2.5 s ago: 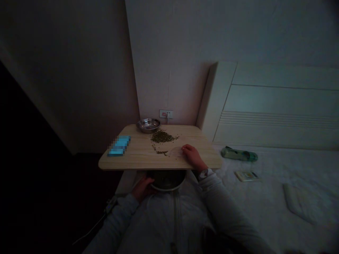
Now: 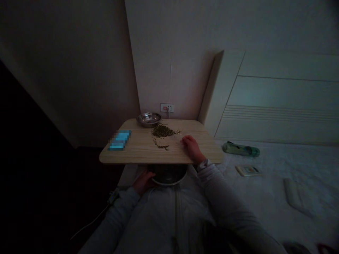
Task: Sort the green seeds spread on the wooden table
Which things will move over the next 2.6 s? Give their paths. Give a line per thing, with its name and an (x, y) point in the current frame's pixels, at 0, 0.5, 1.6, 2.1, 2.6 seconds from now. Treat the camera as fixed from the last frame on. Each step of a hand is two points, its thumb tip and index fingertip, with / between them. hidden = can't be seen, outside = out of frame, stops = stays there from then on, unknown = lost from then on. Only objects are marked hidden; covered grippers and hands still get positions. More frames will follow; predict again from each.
clear plastic lid: (179, 143) (172, 145) (174, 148) stops

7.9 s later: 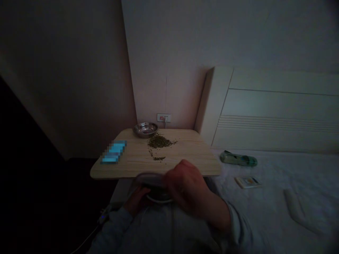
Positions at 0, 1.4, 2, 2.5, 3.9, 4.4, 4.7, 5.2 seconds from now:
clear plastic lid: (149, 186) (171, 163) (168, 162) (170, 159) (177, 156) (180, 153) (183, 149) (176, 153)
right hand: (165, 189)/(156, 182) (179, 160)/(175, 158) (175, 161)/(172, 157) (176, 158)/(173, 155) (183, 156)/(182, 154) (186, 152)/(185, 151) (188, 150)/(188, 148) (183, 152)/(181, 150)

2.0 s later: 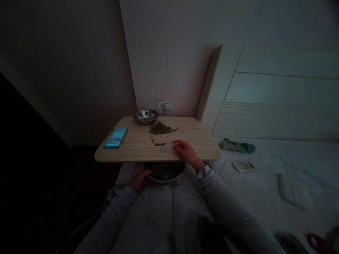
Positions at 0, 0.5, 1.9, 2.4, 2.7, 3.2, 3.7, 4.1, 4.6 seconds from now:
clear plastic lid: (168, 147) (170, 145) (177, 142) (180, 140) (183, 136) (177, 139) stops
right hand: (175, 147)/(172, 144) (176, 144)/(174, 142) (183, 142)/(182, 140) (186, 139)/(185, 138) (188, 137)/(188, 135) (183, 139)/(182, 137) stops

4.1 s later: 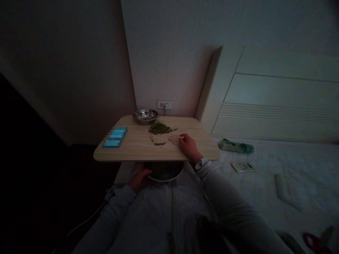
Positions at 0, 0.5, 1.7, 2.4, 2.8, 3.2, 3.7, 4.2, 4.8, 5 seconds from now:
clear plastic lid: (175, 140) (176, 140) (177, 137) (169, 143) (169, 143) (168, 144) (169, 143) (168, 145) (167, 147) (166, 149)
right hand: (180, 139)/(179, 137) (181, 139)/(180, 137) (182, 136)/(181, 135) (176, 140)/(173, 139) (177, 141)/(174, 140) (176, 142)/(173, 141) (176, 141)/(174, 140) (176, 142)/(173, 141) (175, 144)/(172, 143) (174, 146)/(171, 145)

